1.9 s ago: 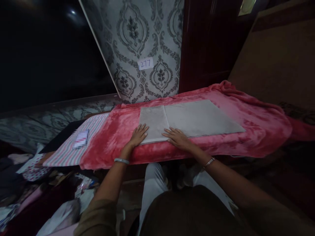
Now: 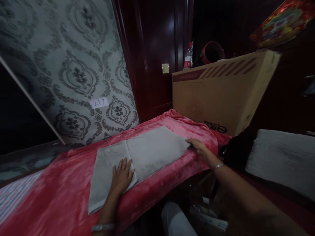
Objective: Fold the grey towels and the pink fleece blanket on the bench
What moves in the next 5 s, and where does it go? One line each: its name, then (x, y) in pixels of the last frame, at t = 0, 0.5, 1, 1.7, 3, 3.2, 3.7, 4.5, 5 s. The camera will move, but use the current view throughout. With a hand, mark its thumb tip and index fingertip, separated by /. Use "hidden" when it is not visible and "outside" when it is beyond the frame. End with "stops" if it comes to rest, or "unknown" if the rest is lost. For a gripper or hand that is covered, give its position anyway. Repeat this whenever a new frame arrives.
left hand: (131, 170)/(130, 161) (131, 171)/(131, 162) (131, 170)/(130, 161) (131, 169)/(131, 160) (145, 173)/(143, 162) (145, 173)/(143, 162) unknown
right hand: (183, 141)/(183, 143) (187, 140)/(185, 141) (186, 143)/(189, 144) (189, 141)/(187, 142) (193, 147)/(193, 147) (193, 146)/(193, 147) (192, 146)/(192, 147) stops

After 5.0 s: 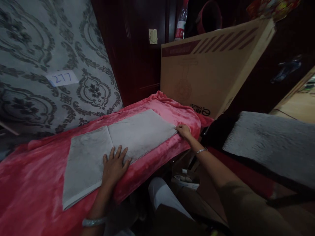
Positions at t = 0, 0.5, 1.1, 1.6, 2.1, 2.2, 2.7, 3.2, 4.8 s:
grey towel: (122, 141) (120, 140) (121, 140) (120, 140) (121, 140) (121, 140) (121, 140) (121, 140) (128, 143)
left hand: (128, 159)/(126, 148) (128, 158)/(126, 148) (128, 158)/(126, 148) (128, 158)/(126, 148) (137, 148)/(137, 141) (151, 140)/(152, 133) (148, 121)/(148, 116) (144, 115)/(140, 111) unknown
right hand: (175, 128)/(176, 131) (173, 123)/(174, 124) (175, 127)/(177, 129) (170, 125)/(169, 122) (158, 138)/(155, 131) (158, 138)/(155, 131) (158, 139)/(155, 131) (158, 139)/(155, 131) (167, 126)/(168, 128)

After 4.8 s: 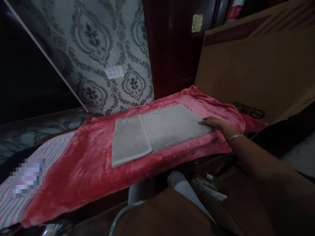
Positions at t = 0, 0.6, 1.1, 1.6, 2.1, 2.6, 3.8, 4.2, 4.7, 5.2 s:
grey towel: (157, 130) (141, 134) (136, 135) (138, 135) (139, 135) (138, 134) (138, 134) (144, 133) (149, 137) (154, 141)
right hand: (199, 120)/(200, 123) (141, 113)/(142, 112) (126, 146)/(122, 144) (164, 131)/(162, 130) (159, 137)/(158, 135) (158, 138)/(157, 135) (159, 141)/(159, 131) (165, 130)/(164, 121) (157, 167)/(147, 150) (170, 161)/(151, 157)

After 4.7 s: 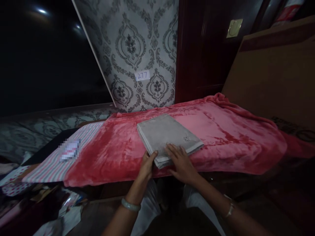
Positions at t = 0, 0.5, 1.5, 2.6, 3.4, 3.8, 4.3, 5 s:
grey towel: (166, 136) (170, 141) (158, 103) (157, 135) stops
left hand: (159, 151)/(156, 146) (140, 135)/(144, 140) (116, 105)/(111, 103) (136, 149)/(138, 146) (133, 152)/(135, 150) (129, 151)/(133, 149) (127, 149)/(132, 146) (142, 150)/(140, 141)
right hand: (171, 166)/(163, 148) (185, 163)/(168, 155) (191, 98)/(187, 95) (174, 147)/(169, 145) (179, 148)/(176, 149) (188, 145)/(182, 146) (192, 139)/(186, 137) (176, 145)/(175, 137)

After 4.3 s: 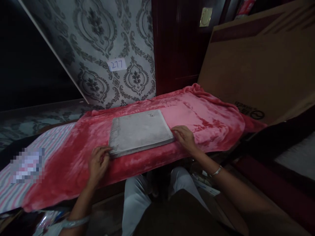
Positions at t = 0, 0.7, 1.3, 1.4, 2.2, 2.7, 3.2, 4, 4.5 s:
left hand: (107, 152)/(112, 148) (125, 149)/(123, 141) (130, 134)/(125, 127) (130, 135)/(125, 128) (131, 136)/(125, 129) (128, 123)/(121, 121) (129, 126)/(124, 121) (130, 133)/(125, 127) (119, 159)/(120, 148)
right hand: (174, 131)/(168, 130) (160, 139)/(158, 131) (145, 130)/(146, 121) (146, 132)/(147, 123) (144, 122)/(148, 116) (144, 122)/(148, 116) (144, 121)/(148, 116) (153, 137)/(150, 127) (156, 149)/(153, 134)

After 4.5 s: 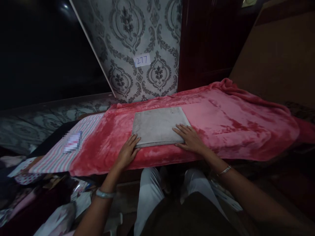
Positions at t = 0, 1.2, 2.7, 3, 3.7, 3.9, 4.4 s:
grey towel: (160, 126) (162, 131) (164, 133) (165, 136) (171, 132) (216, 123) hidden
left hand: (139, 147)/(140, 138) (137, 148)/(126, 134) unknown
right hand: (174, 144)/(172, 129) (177, 141)/(163, 133) (178, 111)/(174, 113) unknown

